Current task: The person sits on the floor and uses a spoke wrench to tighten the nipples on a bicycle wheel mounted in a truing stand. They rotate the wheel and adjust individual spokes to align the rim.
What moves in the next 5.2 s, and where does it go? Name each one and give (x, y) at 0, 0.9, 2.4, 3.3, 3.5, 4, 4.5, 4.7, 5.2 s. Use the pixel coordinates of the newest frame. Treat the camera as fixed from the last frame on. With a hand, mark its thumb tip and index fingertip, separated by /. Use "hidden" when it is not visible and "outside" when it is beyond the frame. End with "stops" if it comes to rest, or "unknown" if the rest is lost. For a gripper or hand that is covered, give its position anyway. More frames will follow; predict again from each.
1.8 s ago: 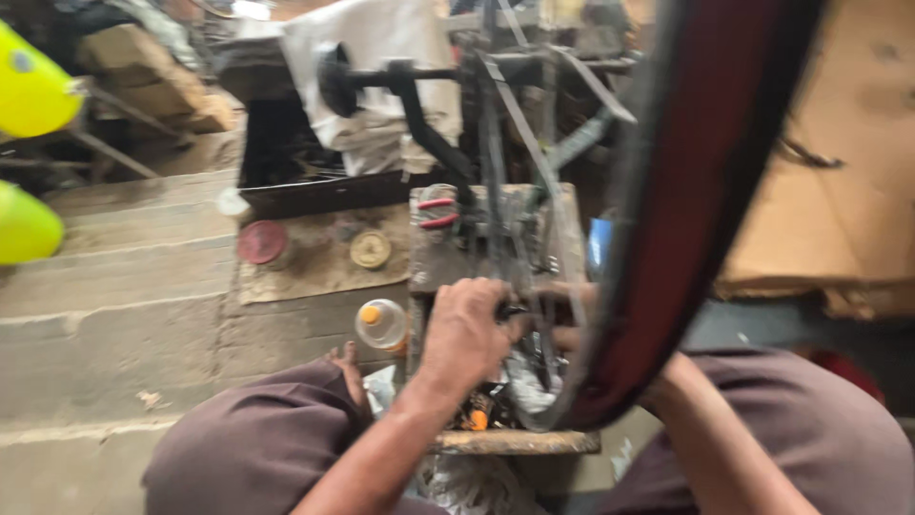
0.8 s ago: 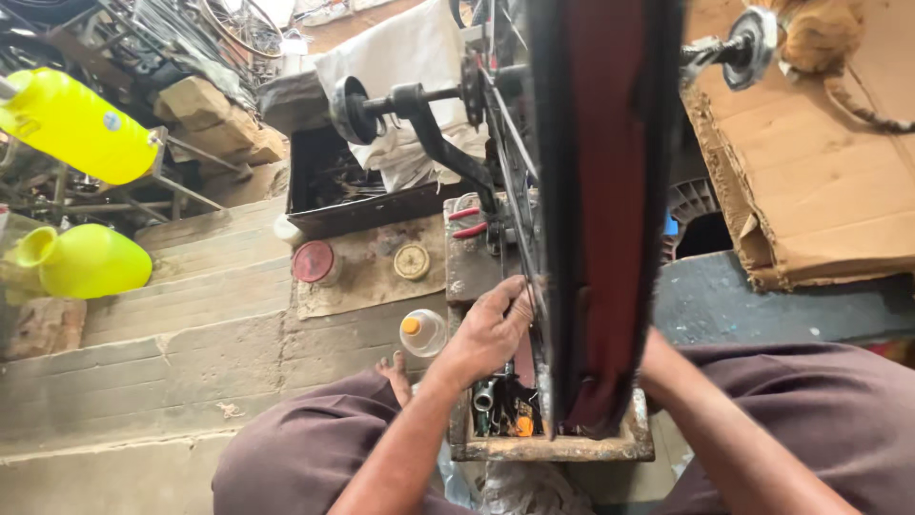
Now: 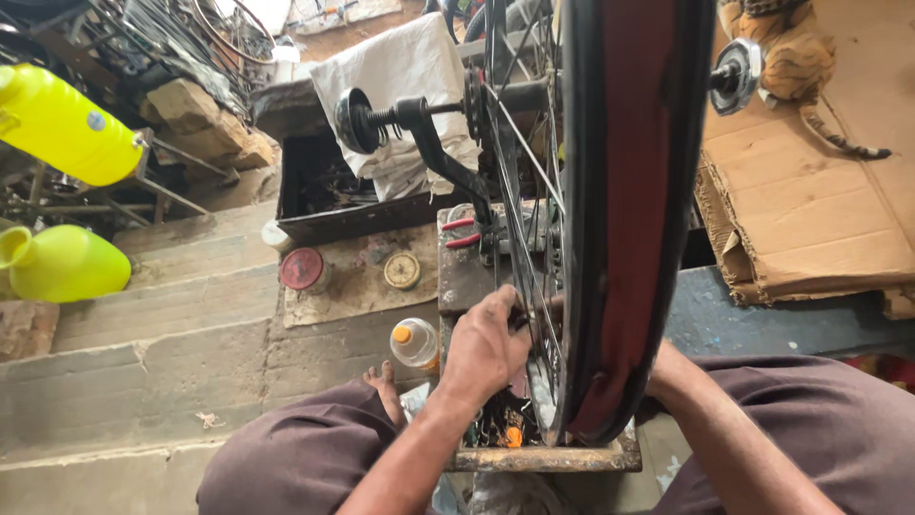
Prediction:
black bicycle wheel with red rim tape: (600, 200) (620, 217) (427, 212) (429, 213) (431, 210) (431, 212) stops
left hand: (540, 329)/(522, 314) (538, 325)/(527, 279) (539, 315)/(524, 307) (534, 304)/(535, 315) (554, 338)/(542, 324) (527, 301)/(523, 295) (541, 311)/(545, 292) (529, 301)/(548, 304) (548, 316)/(553, 323)
right hand: (580, 340)/(560, 312) (553, 335)/(539, 315) (552, 336)/(548, 322) (546, 340)/(541, 318) (588, 302)/(581, 290) (560, 323)/(549, 296) (553, 329)/(548, 302) (552, 328)/(549, 302) (587, 343)/(555, 306)

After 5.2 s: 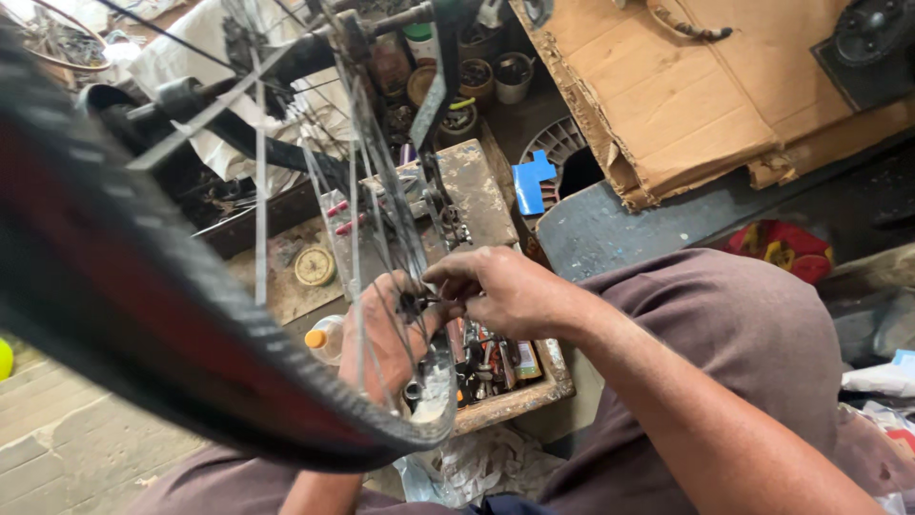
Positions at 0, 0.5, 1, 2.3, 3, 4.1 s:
black bicycle wheel with red rim tape: (250, 222) (261, 210) (262, 163) (223, 165) (225, 172) (220, 172)
left hand: (420, 290)/(432, 293) (357, 268)/(385, 252) (405, 292)/(416, 269) (393, 292)/(398, 261) (387, 297)/(399, 269) (405, 304)/(406, 265)
right hand: (466, 307)/(428, 277) (432, 271)/(425, 246) (419, 263)/(413, 286) (407, 287)/(400, 282) (402, 292)/(394, 299) (403, 303)/(395, 292)

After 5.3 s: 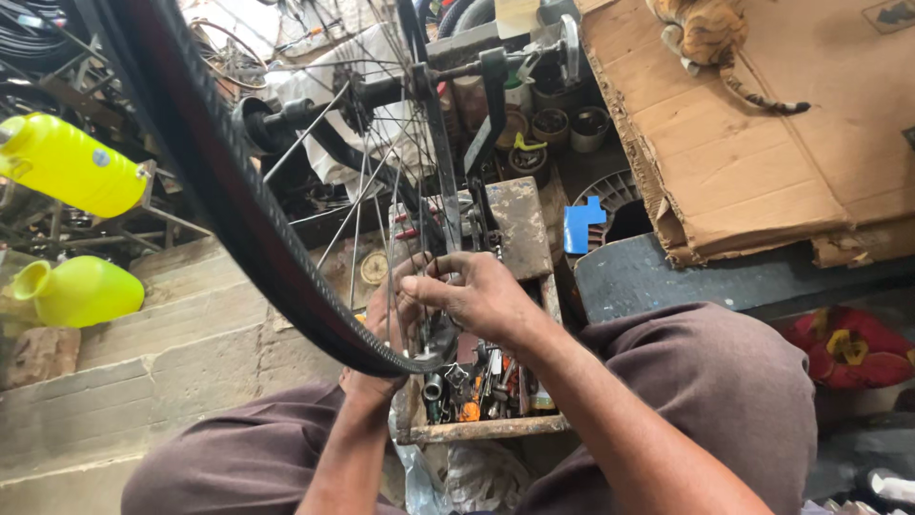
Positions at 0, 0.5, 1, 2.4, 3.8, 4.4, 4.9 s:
black bicycle wheel with red rim tape: (307, 164) (309, 164) (309, 166) (305, 172) (377, 191) (377, 192) (361, 209)
left hand: (412, 292)/(426, 261) (420, 292)/(421, 258) (404, 265)/(418, 249) (407, 277)/(425, 262) (392, 315)/(388, 317) (392, 365)/(387, 344) (420, 373)/(417, 359)
right hand: (406, 285)/(407, 286) (413, 277)/(412, 288) (420, 261)/(448, 237) (411, 264)/(403, 276) (469, 244)/(475, 243) (458, 292)/(483, 287) (458, 290)/(486, 287)

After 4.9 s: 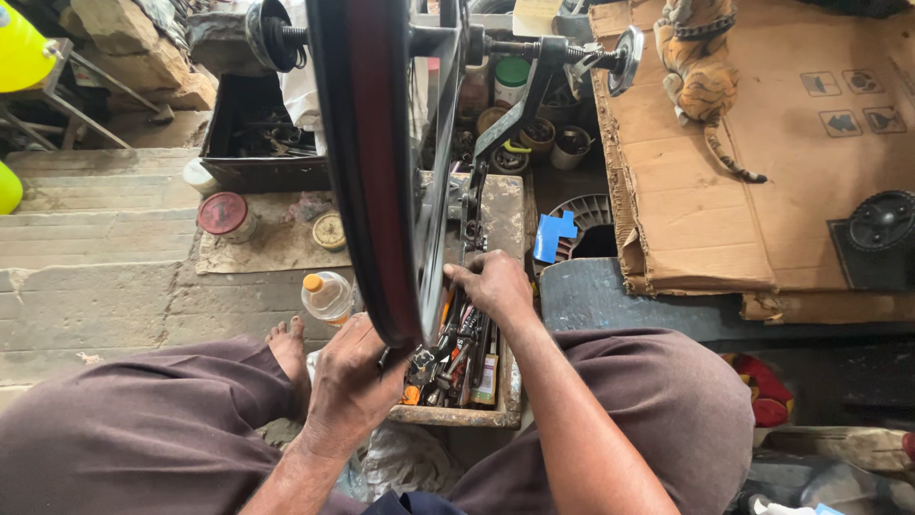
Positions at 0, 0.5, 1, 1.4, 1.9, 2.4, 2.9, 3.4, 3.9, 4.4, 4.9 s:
black bicycle wheel with red rim tape: (386, 157) (396, 157) (378, 154) (372, 164) (366, 157) (363, 140) (446, 102) (485, 44) (430, 104) (335, 127) (316, 131)
round metal spoke wrench: hidden hidden hidden hidden hidden hidden hidden hidden hidden (388, 260) (424, 285)
left hand: (410, 346)/(411, 330) (408, 343)/(404, 323) (400, 341)/(401, 336) (386, 336)/(379, 317) (376, 261)/(379, 257) (428, 273)/(421, 240) (421, 265)/(423, 258) (415, 294)/(407, 275) (390, 295)/(435, 293) (384, 283)/(390, 255) (426, 298)/(435, 273)
right hand: (444, 269)/(469, 273) (444, 270)/(467, 274) (443, 270)/(466, 276) (444, 269)/(467, 274) (465, 261)/(466, 241) (444, 268)/(436, 242) (430, 298)/(430, 283) (456, 233)/(464, 224) (435, 221)/(425, 202) (427, 224)/(454, 169) (430, 228)/(447, 181)

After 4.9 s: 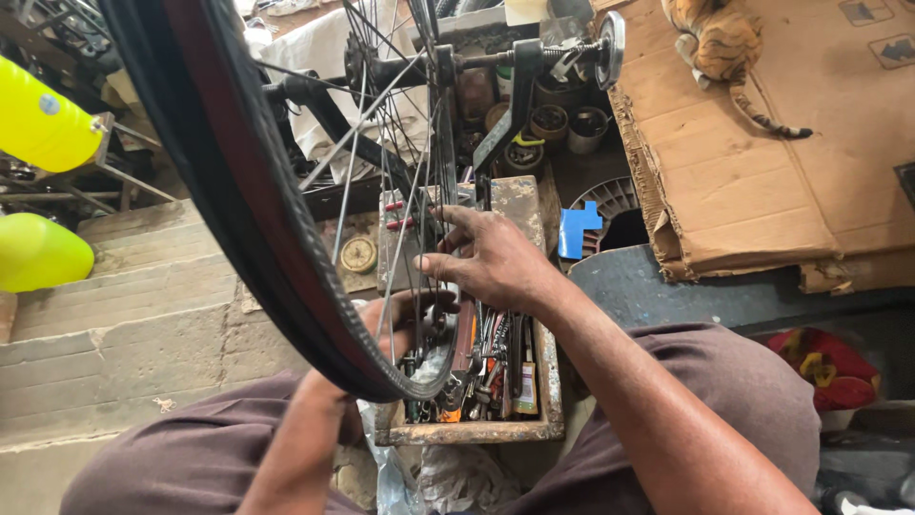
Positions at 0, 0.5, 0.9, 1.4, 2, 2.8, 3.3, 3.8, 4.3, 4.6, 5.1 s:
black bicycle wheel with red rim tape: (300, 186) (339, 157) (379, 154) (340, 183) (303, 192) (294, 185) stops
round metal spoke wrench: (433, 318) (429, 319) (426, 320) (422, 321) (425, 324) (430, 328) (430, 328) (429, 324) (432, 325) (436, 330) (426, 342)
left hand: (436, 331)/(444, 303) (462, 314)/(435, 284) (349, 341)/(416, 287) (411, 334)/(423, 315) (418, 340)/(410, 329) (423, 337)/(439, 310) (418, 335)/(439, 311) (421, 335)/(433, 308) (420, 338)/(439, 310) (450, 340)/(453, 318) (414, 344)/(451, 314)
right hand: (424, 266)/(440, 209) (418, 261)/(434, 215) (444, 198)/(450, 230) (437, 224)/(451, 197) (429, 254)/(454, 184) (429, 266)/(443, 205) (430, 271)/(445, 209) (436, 268)/(449, 206) (435, 264)/(448, 205) (434, 265)/(449, 204) (427, 267)/(440, 236)

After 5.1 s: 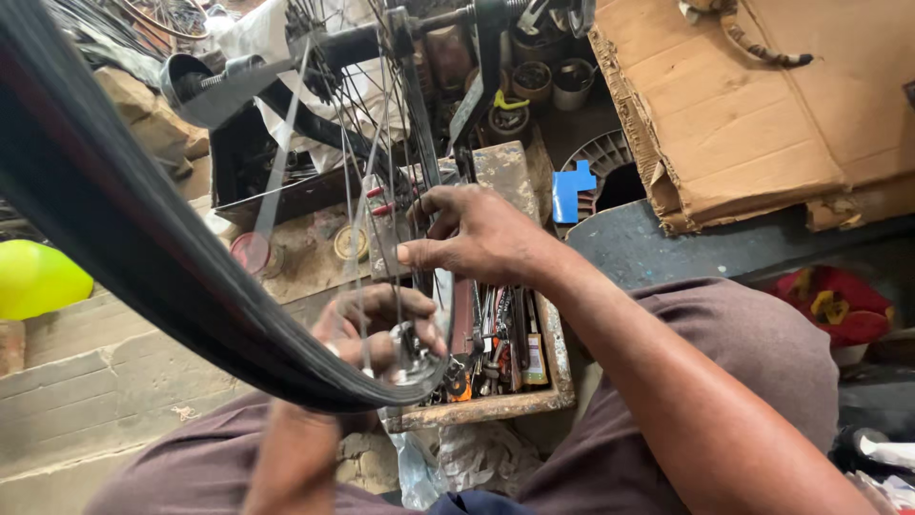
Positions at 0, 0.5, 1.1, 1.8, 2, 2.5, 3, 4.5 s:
black bicycle wheel with red rim tape: (257, 186) (253, 196) (263, 194) (258, 191) (257, 189) (258, 190) (284, 155) (313, 164)
round metal spoke wrench: (409, 342) (398, 352) (407, 349) (414, 326) (416, 321) (420, 311) hidden hidden
left hand: (396, 348)/(435, 308) (367, 349)/(426, 314) (396, 311)/(421, 295) (383, 296)/(388, 268) (393, 295)/(398, 279) (430, 312)/(433, 293) (375, 343)/(416, 314) (424, 337)/(425, 316)
right hand: (407, 259)/(420, 221) (401, 263)/(414, 230) (395, 243)/(412, 236) (407, 243)/(421, 213) (404, 243)/(422, 207) (404, 247)/(426, 237) (387, 240)/(414, 250) (379, 245)/(410, 248)

